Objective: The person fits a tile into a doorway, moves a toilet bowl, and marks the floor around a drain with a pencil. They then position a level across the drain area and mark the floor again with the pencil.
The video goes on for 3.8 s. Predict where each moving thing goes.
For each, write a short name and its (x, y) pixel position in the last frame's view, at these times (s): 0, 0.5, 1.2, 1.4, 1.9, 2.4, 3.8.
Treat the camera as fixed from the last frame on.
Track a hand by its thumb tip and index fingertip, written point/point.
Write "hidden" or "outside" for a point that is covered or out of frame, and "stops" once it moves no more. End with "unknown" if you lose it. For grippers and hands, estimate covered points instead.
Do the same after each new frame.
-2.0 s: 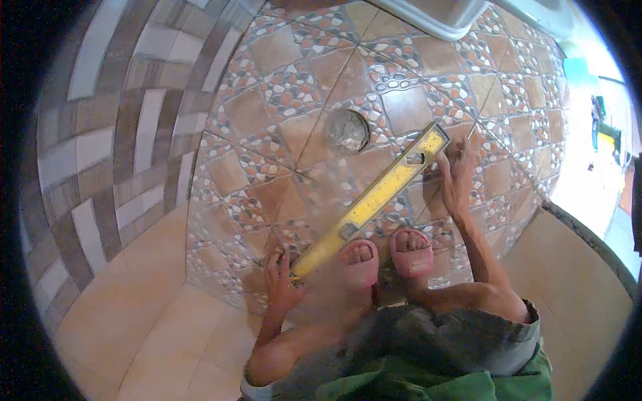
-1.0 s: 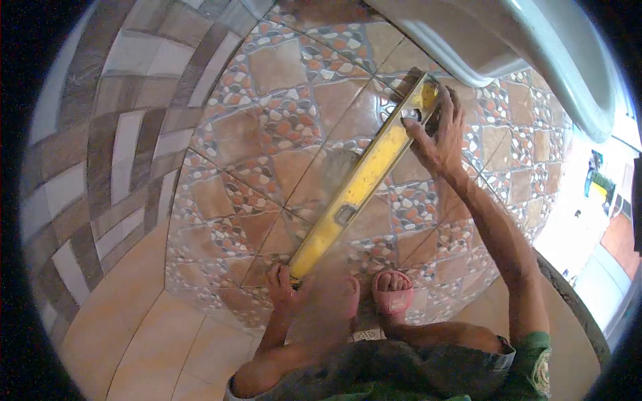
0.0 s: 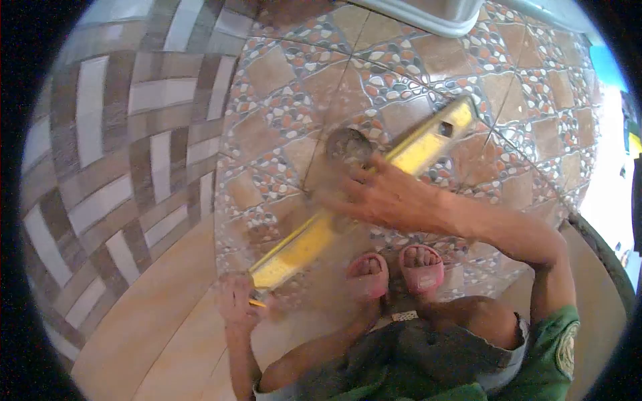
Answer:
yellow spirit level: (353, 196) (379, 168) (308, 175) (319, 179) (322, 170) (325, 171) (322, 164)
yellow-orange pencil: (257, 303) (229, 243) (282, 109) (318, 109) (329, 89) (341, 90) (334, 80)
left hand: (268, 294)/(244, 276) (258, 236)/(244, 213) (302, 118)/(296, 111) (334, 121)/(330, 106) (341, 107)/(342, 98) (348, 109)/(348, 102) (339, 94)/(334, 95)
right hand: (369, 214)/(330, 196) (406, 209)/(410, 161) (303, 215)/(326, 194) (295, 221)/(325, 210) (291, 225)/(319, 231) (294, 224)/(321, 229) (296, 220)/(321, 225)

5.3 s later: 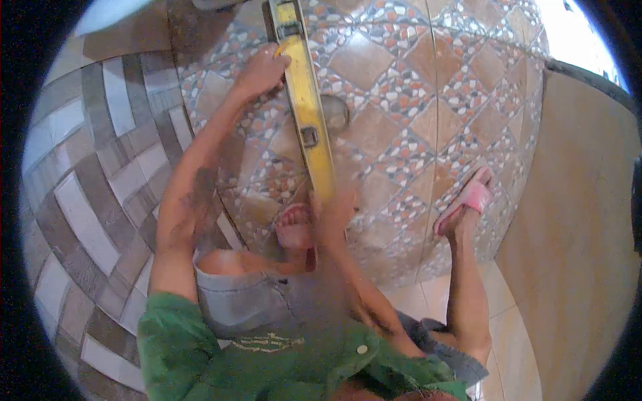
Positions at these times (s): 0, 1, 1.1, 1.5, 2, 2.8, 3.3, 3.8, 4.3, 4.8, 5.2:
yellow-orange pencil: (280, 50) (284, 47) (284, 48) (286, 46) (280, 43) (271, 40) (260, 50) (280, 53) (327, 61) (325, 24) (329, 43)
left hand: (287, 60)/(281, 62) (288, 55)/(283, 51) (287, 55)/(284, 51) (285, 56)/(285, 58) (286, 58)/(288, 57) (283, 49)/(279, 61) (271, 59)/(270, 70) (290, 49)/(282, 61) (338, 69)/(329, 68) (325, 34)/(323, 30) (328, 57)/(328, 49)
right hand: (313, 194)/(340, 180) (315, 194)/(349, 182) (316, 194)/(348, 182) (321, 188)/(342, 182) (331, 188)/(344, 179) (327, 187)/(340, 180) (329, 186)/(341, 189) stops

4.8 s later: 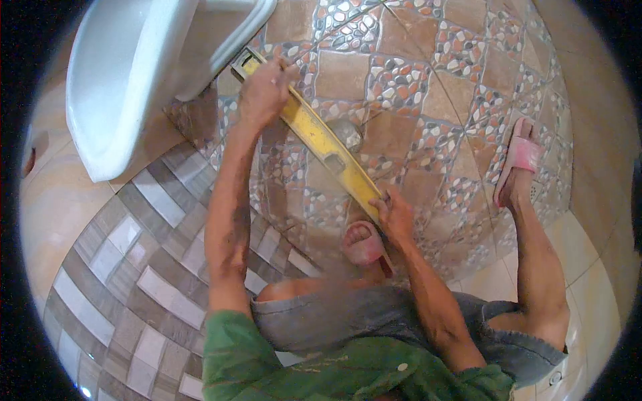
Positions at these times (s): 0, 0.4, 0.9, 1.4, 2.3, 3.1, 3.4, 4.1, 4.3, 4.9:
yellow spirit level: (331, 152) (332, 154) (330, 152) (339, 157) (334, 154) (333, 155) (340, 165) (339, 157) (335, 154) (334, 151)
yellow-orange pencil: (284, 66) (297, 82) (314, 103) (331, 126) hidden hidden (332, 150) (359, 162) hidden hidden
left hand: (289, 75)/(286, 72) (304, 94)/(301, 85) (288, 78)/(289, 73) (333, 125)/(334, 117) (319, 113)/(315, 109) (272, 46)/(265, 44) (345, 152)/(342, 150) (365, 172)/(363, 167) (374, 185)/(376, 180) (376, 186)/(376, 180)
right hand: (374, 203)/(383, 188) (375, 203)/(384, 190) (374, 202)/(383, 185) (373, 202)/(383, 186) (374, 202)/(383, 191) (374, 201)/(386, 187) (373, 202)/(384, 187) (376, 202)/(407, 179) (375, 200)/(412, 173) (376, 201)/(412, 175)

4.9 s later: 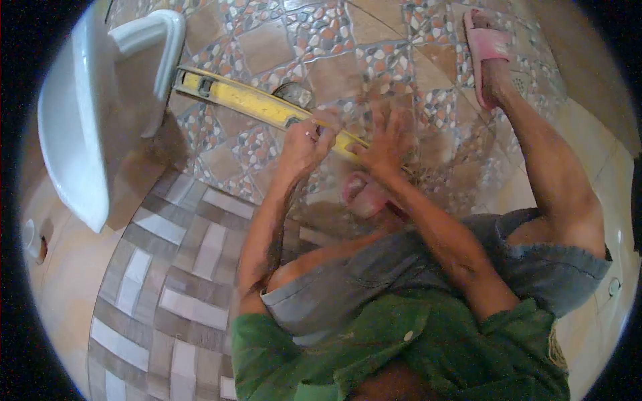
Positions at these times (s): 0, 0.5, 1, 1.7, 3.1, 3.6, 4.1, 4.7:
yellow spirit level: (291, 116) (294, 117) (294, 120) (292, 119) (290, 123) (352, 103) outside outside
yellow-orange pencil: hidden hidden hidden hidden (214, 112) (252, 181) (266, 176) (225, 178)
left hand: (335, 128)/(334, 123) (345, 135)/(347, 127) (350, 139)/(354, 129) (349, 137)/(352, 125) (222, 111)/(218, 110) (256, 178)/(255, 177) (270, 174)/(269, 179) (228, 164)/(240, 168)
right hand: (354, 147)/(376, 107) (352, 147)/(381, 105) (357, 145)/(383, 106) (357, 143)/(385, 107) (340, 151)/(364, 110) (353, 127)/(368, 97) outside outside

